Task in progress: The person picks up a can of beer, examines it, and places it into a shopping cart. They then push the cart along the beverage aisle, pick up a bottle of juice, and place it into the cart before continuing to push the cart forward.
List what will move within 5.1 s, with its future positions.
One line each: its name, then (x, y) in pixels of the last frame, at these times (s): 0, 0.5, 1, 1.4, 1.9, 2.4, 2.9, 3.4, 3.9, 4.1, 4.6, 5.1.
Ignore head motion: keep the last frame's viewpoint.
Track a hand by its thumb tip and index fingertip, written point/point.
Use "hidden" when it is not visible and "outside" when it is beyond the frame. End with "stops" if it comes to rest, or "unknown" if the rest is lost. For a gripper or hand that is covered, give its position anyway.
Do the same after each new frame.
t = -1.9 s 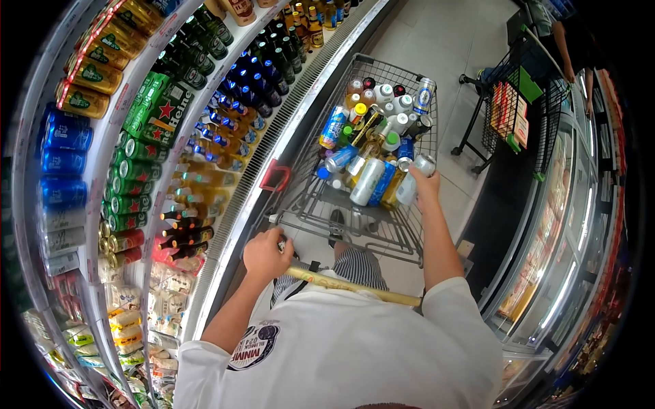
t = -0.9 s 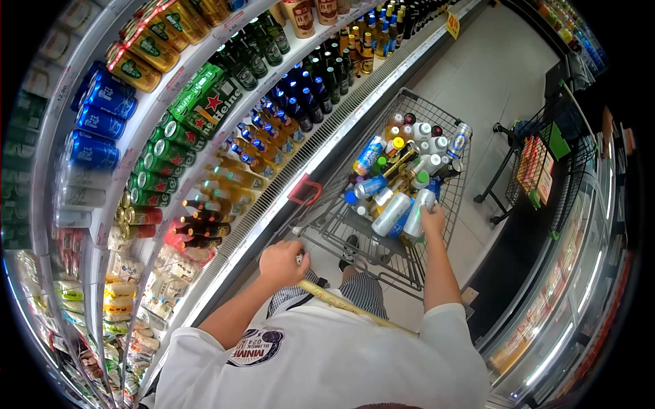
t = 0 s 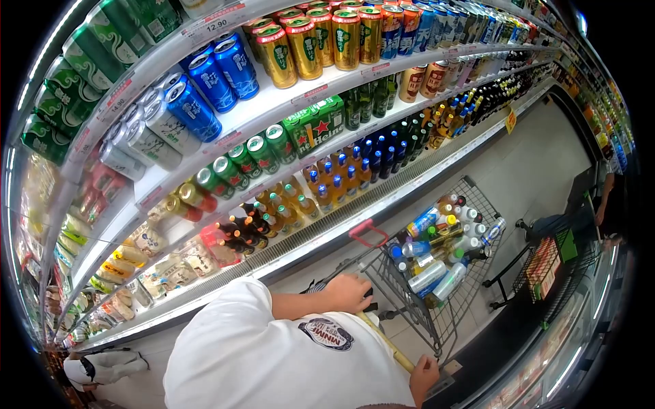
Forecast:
wire shopping cart with yellow handle: (430, 271) (439, 253) (459, 230) (475, 222) (493, 212) (501, 198) (507, 185) (511, 171) (513, 160) (514, 159) (517, 157) (520, 156)
left hand: (370, 299)/(362, 291) (384, 276)/(375, 267) (412, 247)/(398, 238) (427, 230)/(413, 222) (442, 215)/(427, 212) (456, 198)/(442, 197) (470, 185)/(455, 184) (480, 174)/(466, 174) (490, 166)/(475, 165) (493, 164)/(478, 164) (496, 163)/(481, 162) (498, 160)/(484, 159)
right hand: (425, 356)/(424, 360) (434, 336)/(433, 342) (455, 308)/(453, 316) (468, 292)/(465, 300) (481, 276)/(478, 285) (494, 257)/(491, 268) (506, 241)/(502, 253) (514, 226)/(510, 238) (518, 219)/(514, 230) (518, 218)/(516, 228) (523, 215)/(520, 224) (526, 211)/(524, 220)

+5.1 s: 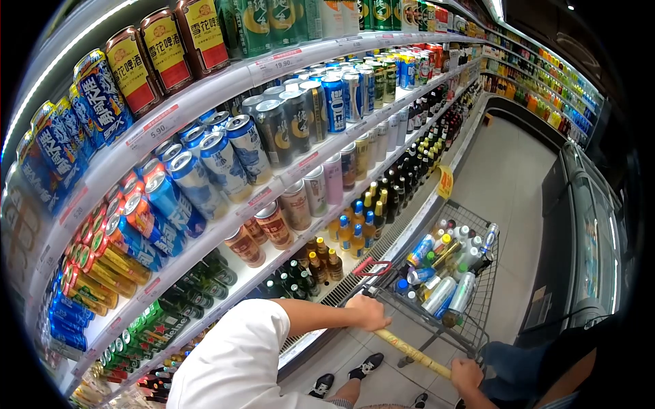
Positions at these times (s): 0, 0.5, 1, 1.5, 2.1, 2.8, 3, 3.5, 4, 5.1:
wire shopping cart with yellow handle: (440, 284) (449, 273) (459, 258) (474, 241) (482, 226) (483, 211) (483, 206) (482, 192) (480, 183) (477, 178)
left hand: (388, 320)/(370, 319) (402, 307)/(382, 309) (415, 293)/(394, 297) (430, 275)/(410, 282) (445, 256)/(425, 263) (458, 237)/(437, 244) (460, 231)/(440, 238) (463, 218)/(444, 224) (465, 206)/(449, 212) (467, 195)/(455, 199)
right hand: (457, 361)/(456, 368) (465, 350)/(465, 359) (475, 335)/(476, 344) (489, 314)/(489, 325) (500, 291)/(499, 302) (508, 270)/(509, 281) (509, 264)/(510, 275) (509, 249)/(511, 259) (508, 237)/(508, 248) (501, 239)/(501, 239)

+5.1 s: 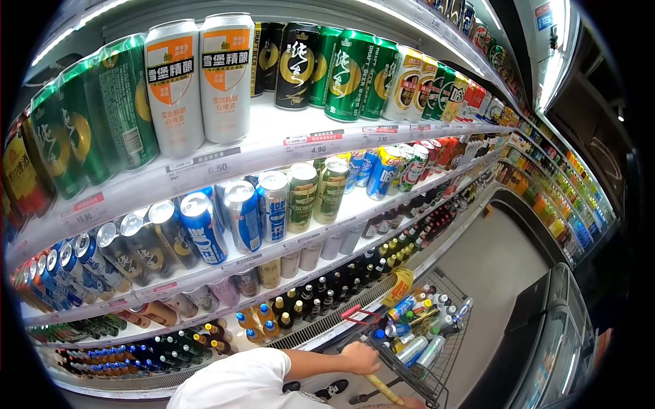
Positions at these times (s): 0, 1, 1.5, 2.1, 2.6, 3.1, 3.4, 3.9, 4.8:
wire shopping cart with yellow handle: (414, 337) (422, 334) (427, 331) (438, 325) (447, 319) (461, 313) (465, 312) (466, 311) (478, 300)
left hand: (379, 365)/(366, 359) (386, 360)/(374, 354) (391, 357)/(377, 351) (404, 349)/(389, 344) (411, 344)/(395, 341) (418, 338)/(400, 337) (418, 336)/(401, 337) (426, 332)/(410, 334) (441, 321)/(422, 322)
right hand: outside/(409, 407) (388, 396)/(394, 392) (392, 394)/(400, 394) (403, 386)/(410, 386) (412, 380)/(416, 379) (424, 373)/(425, 374) (424, 368)/(421, 372) (413, 344)/(407, 354) (433, 343)/(432, 347)

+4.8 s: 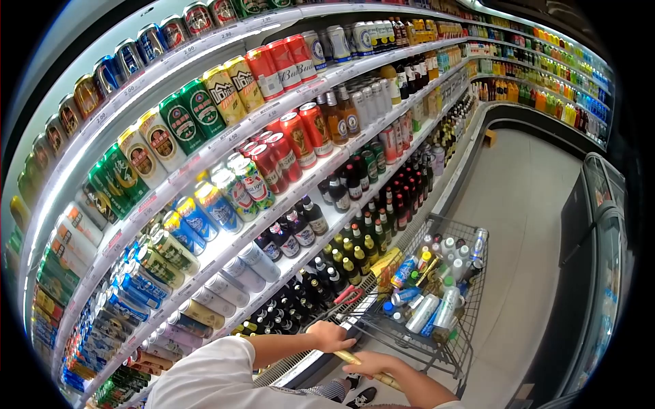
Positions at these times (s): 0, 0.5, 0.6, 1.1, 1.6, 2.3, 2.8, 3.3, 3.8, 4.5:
wire shopping cart with yellow handle: (426, 300) (434, 282) (435, 277) (447, 252) (456, 232) (463, 216) (471, 205) (478, 194) (483, 186) (486, 179)
left hand: (356, 342)/(339, 342) (375, 322)/(353, 326) (379, 317)/(357, 322) (397, 295)/(375, 301) (413, 272)/(393, 281) (425, 251)/(409, 259) (435, 237)/(419, 245) (443, 221)/(428, 229) (446, 213)/(433, 220) (450, 204)/(438, 211)
right hand: (342, 370)/(353, 370) (365, 353)/(373, 352) (369, 349)/(376, 349) (389, 324)/(392, 328) (408, 298)/(413, 302) (423, 279)/(428, 283) (434, 264)/(435, 268) (445, 242)/(447, 247) (452, 229)/(453, 233) (455, 218)/(456, 224)

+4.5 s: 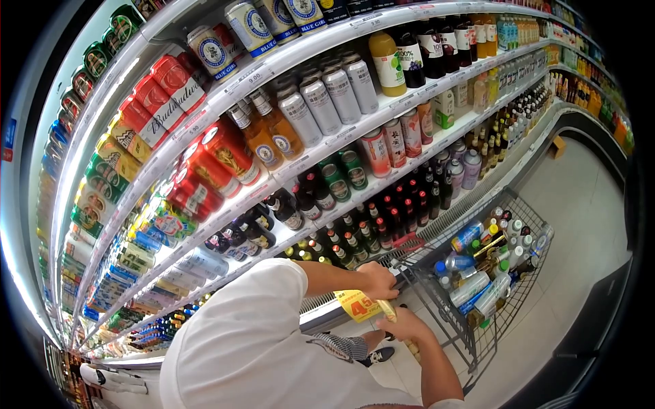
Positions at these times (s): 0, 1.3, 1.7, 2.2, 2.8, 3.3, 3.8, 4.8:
left hand: (397, 292)/(380, 289) (399, 290)/(383, 288) (399, 291)/(383, 288) (399, 290)/(384, 287) (402, 289)/(386, 286) (400, 290)/(386, 287) (403, 287)/(389, 285) (298, 115)/(287, 101)

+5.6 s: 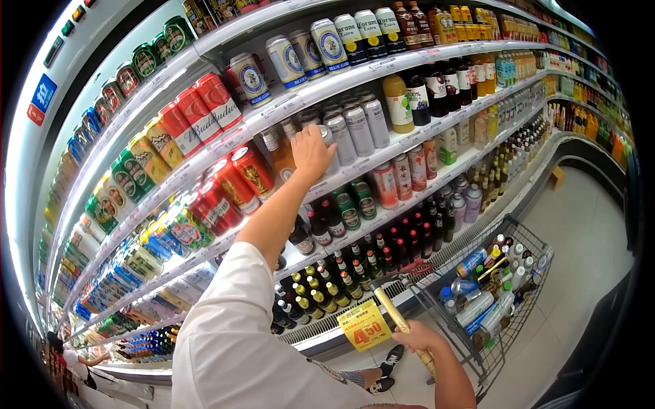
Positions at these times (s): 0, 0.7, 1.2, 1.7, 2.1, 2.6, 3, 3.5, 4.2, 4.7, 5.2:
tall plain silver can: (327, 150) (353, 160) (453, 275) (468, 281) (469, 279) (459, 285) (455, 283) (448, 285) (452, 287) (447, 290) (450, 281)
left hand: (332, 145)/(316, 130) (362, 164)/(346, 127) (460, 253)/(448, 230) (482, 250)/(476, 242) (483, 256)/(470, 244) (471, 269)/(458, 253) (463, 280)/(454, 256) (450, 287)/(450, 269) (452, 283)/(457, 266) (434, 290)/(442, 281) (422, 294)/(425, 283)

